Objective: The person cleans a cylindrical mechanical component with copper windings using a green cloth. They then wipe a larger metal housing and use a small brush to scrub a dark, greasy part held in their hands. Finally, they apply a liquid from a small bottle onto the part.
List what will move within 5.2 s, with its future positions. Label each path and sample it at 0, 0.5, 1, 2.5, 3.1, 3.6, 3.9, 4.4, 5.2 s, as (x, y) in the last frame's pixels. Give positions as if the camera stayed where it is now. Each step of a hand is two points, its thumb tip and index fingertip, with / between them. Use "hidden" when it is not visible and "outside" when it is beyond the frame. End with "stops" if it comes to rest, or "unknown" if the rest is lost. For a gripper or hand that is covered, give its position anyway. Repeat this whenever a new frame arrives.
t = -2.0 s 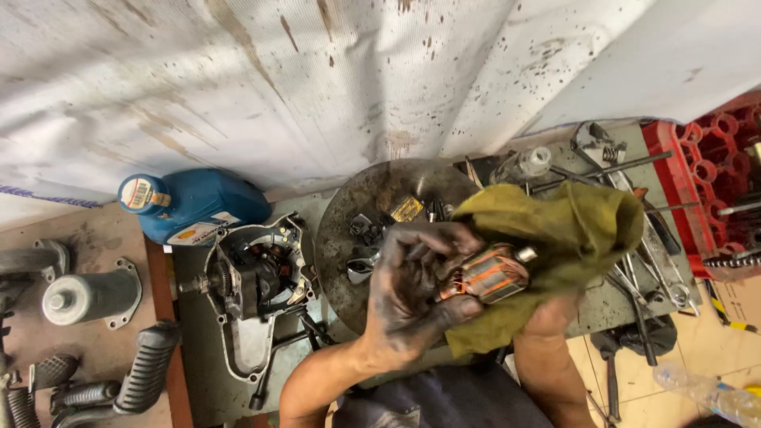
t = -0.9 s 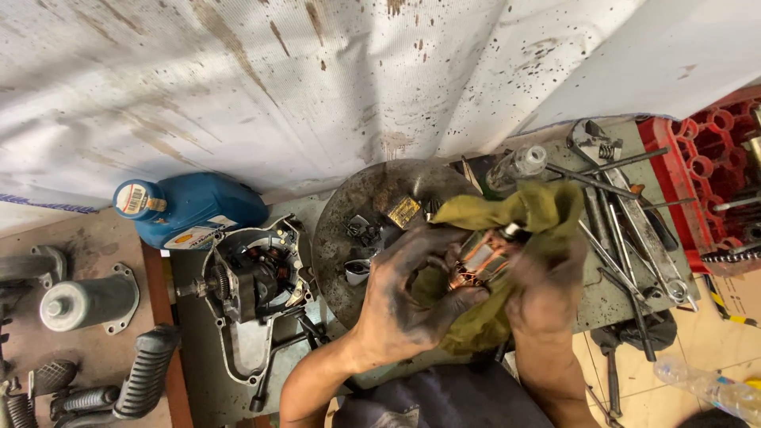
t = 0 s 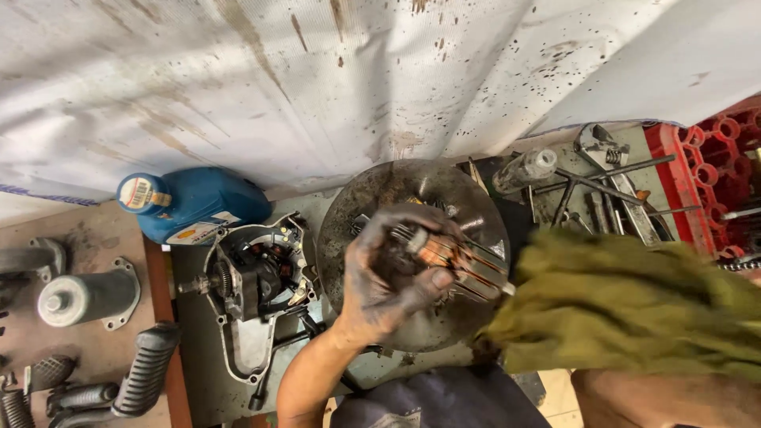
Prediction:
motor armature with copper windings: (458, 262) (419, 231) (400, 235) (421, 252) (448, 262) (488, 295) (478, 305) (460, 292) (463, 296)
olive green cloth: hidden hidden (622, 241) (628, 264) (634, 273) (522, 253) (521, 260) (522, 264) (522, 272)
left hand: (449, 276)/(436, 226) (412, 248)/(374, 206) (402, 249)/(361, 208) (422, 262)/(416, 233) (471, 277)/(469, 237) (501, 314)/(505, 272) (487, 326)/(501, 275) (490, 312)/(487, 274) (494, 318)/(486, 281)

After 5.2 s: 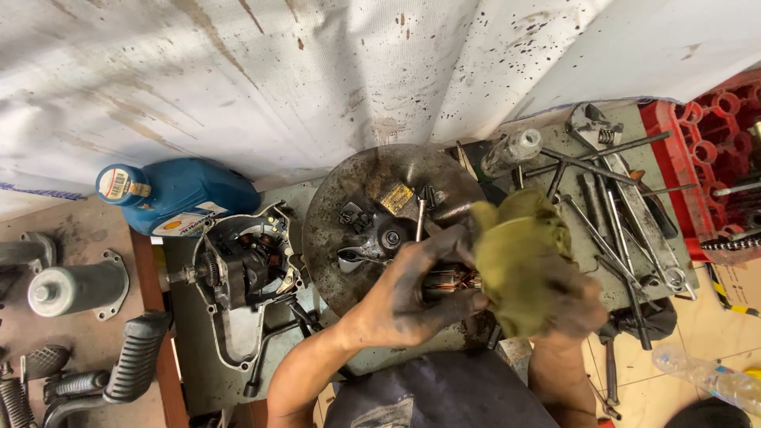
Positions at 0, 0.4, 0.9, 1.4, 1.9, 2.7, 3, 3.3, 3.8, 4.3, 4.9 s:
motor armature with copper windings: (447, 282) (442, 274) (488, 296) (406, 273) (397, 255) (363, 272) (397, 277) (316, 285) (149, 359) (292, 295) (362, 316)
olive green cloth: (521, 259) (601, 261) (522, 239) (606, 242) (577, 220) stops
left hand: (479, 302)/(470, 265) (461, 294)/(459, 269) (464, 323)/(472, 303) (425, 288)/(403, 227) (394, 270)/(379, 226) (371, 287)/(341, 253) (369, 308)/(349, 276) (330, 298)/(299, 268) (132, 358)/(87, 366) (291, 296)/(246, 261) (361, 342)/(354, 267)
right hand: (584, 273)/(531, 289) (599, 290)/(641, 274) (521, 291)/(524, 258) (710, 231)/(724, 221) (488, 250)/(489, 241) (433, 269)/(439, 254) (440, 274)/(433, 262) (439, 246)/(446, 245) (380, 271)/(394, 259) (324, 312)/(323, 278) (386, 307)/(383, 290)

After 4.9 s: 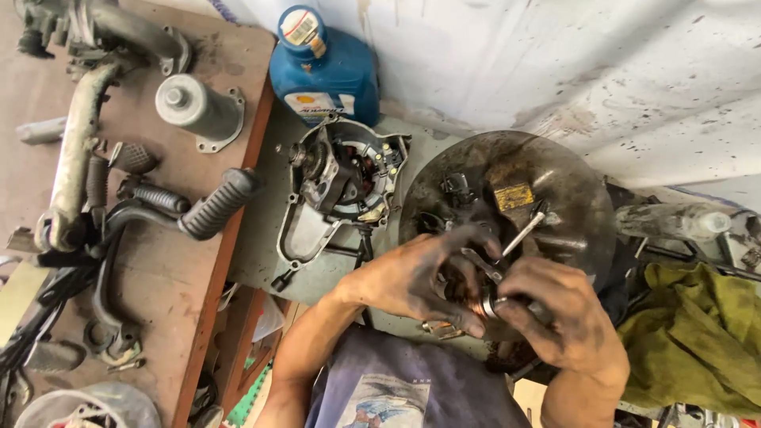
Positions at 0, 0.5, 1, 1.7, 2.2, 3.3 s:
motor armature with copper windings: (476, 300) (490, 302) (485, 280) (483, 284) (453, 234) (412, 200)
left hand: (476, 326)/(494, 250) (392, 234)/(397, 230) (321, 213)/(312, 201) (352, 225)/(299, 185) (392, 264)/(387, 236) (370, 260)/(370, 254)
right hand: (499, 305)/(507, 288) (530, 286)/(538, 298) (542, 265)/(538, 278) (542, 266)/(533, 278) (525, 214)/(513, 223) (440, 173)/(470, 189)

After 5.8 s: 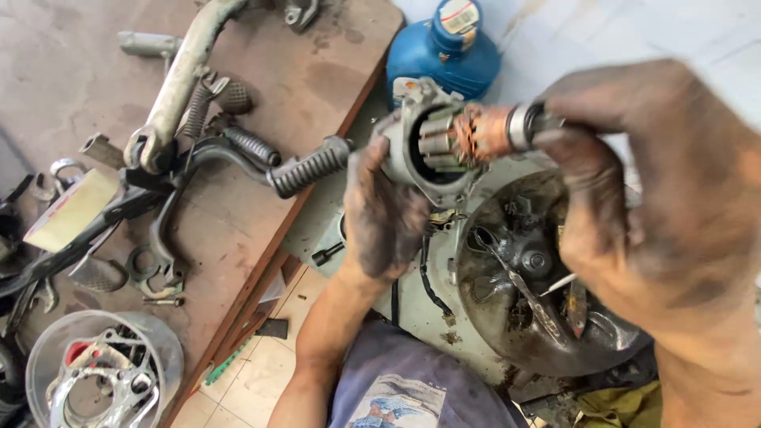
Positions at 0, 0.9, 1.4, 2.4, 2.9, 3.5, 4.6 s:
motor armature with copper windings: (473, 134) (526, 295) (538, 314) (527, 328) (548, 307) hidden hidden
grey cylindrical metal motor housing: (426, 145) (507, 284) (517, 303) (539, 315) (552, 297) (587, 305) (661, 306)
left hand: (377, 139)/(413, 115) (510, 314)/(525, 258) (507, 332)/(536, 276) (508, 319)/(547, 281) (539, 296)/(545, 264) (584, 341)/(577, 233) (681, 320)/(705, 239)
right hand: (626, 114)/(633, 103) (542, 318)/(564, 283) (551, 337)/(583, 308) (531, 345)/(555, 321) (547, 319)/(573, 297) (583, 334)/(626, 319) (593, 338)/(600, 282)

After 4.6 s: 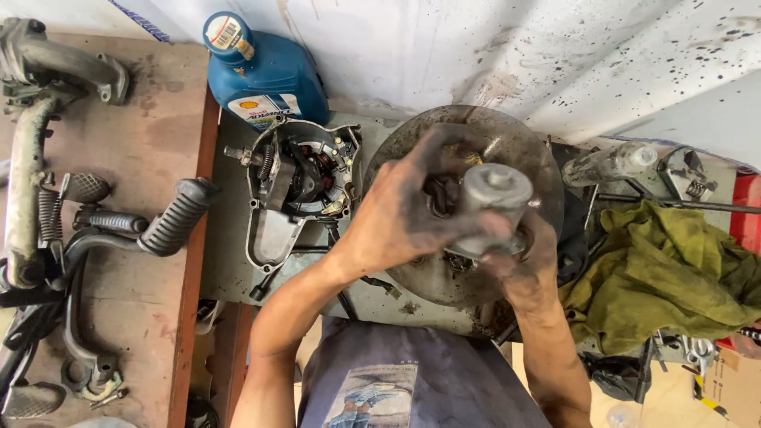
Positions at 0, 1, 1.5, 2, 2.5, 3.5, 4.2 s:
olive green cloth: (660, 273) (660, 273) (681, 341) (688, 236) (640, 244) (643, 256) (646, 259)
grey cylindrical metal motor housing: (492, 210) (416, 246) (495, 215) (534, 270) (551, 296) (543, 298) (572, 299)
left hand: (489, 217)/(472, 142) (447, 273)/(449, 240) (488, 247)/(492, 202) (496, 296)/(500, 271) (507, 296)/(539, 254) (504, 318)/(527, 283) (540, 343)/(547, 291)
right hand: (479, 262)/(479, 209) (525, 307)/(584, 251) (622, 322)/(666, 303) (555, 309)/(635, 263) (604, 292)/(622, 285) (581, 326)/(623, 299) (640, 348)/(724, 299)

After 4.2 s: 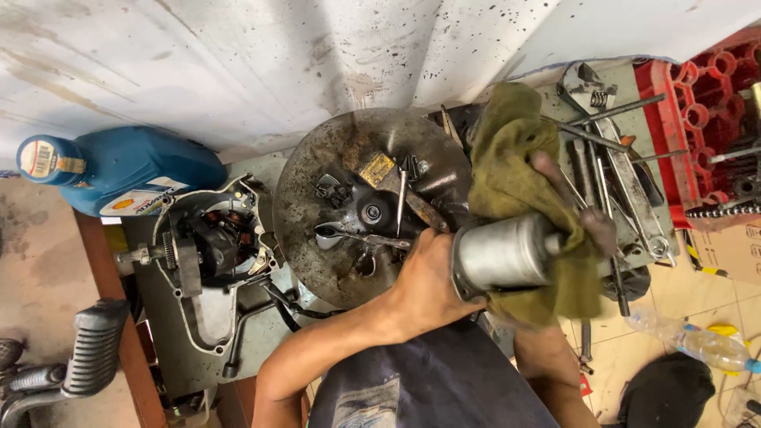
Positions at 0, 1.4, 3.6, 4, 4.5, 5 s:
olive green cloth: (529, 202) (554, 246) (623, 159) (559, 170) stops
grey cylindrical metal motor housing: (502, 254) (478, 247) (311, 239) (344, 234) (349, 237) outside
left hand: (488, 310)/(479, 255) (478, 295)/(479, 239) (356, 270)/(342, 231) (359, 268)/(334, 223) (371, 272)/(355, 223) outside
right hand: (552, 293)/(611, 211) (555, 255)/(574, 242) (701, 169)/(701, 152) (442, 248)/(445, 179) (387, 273)/(382, 210) (431, 238)/(432, 211)

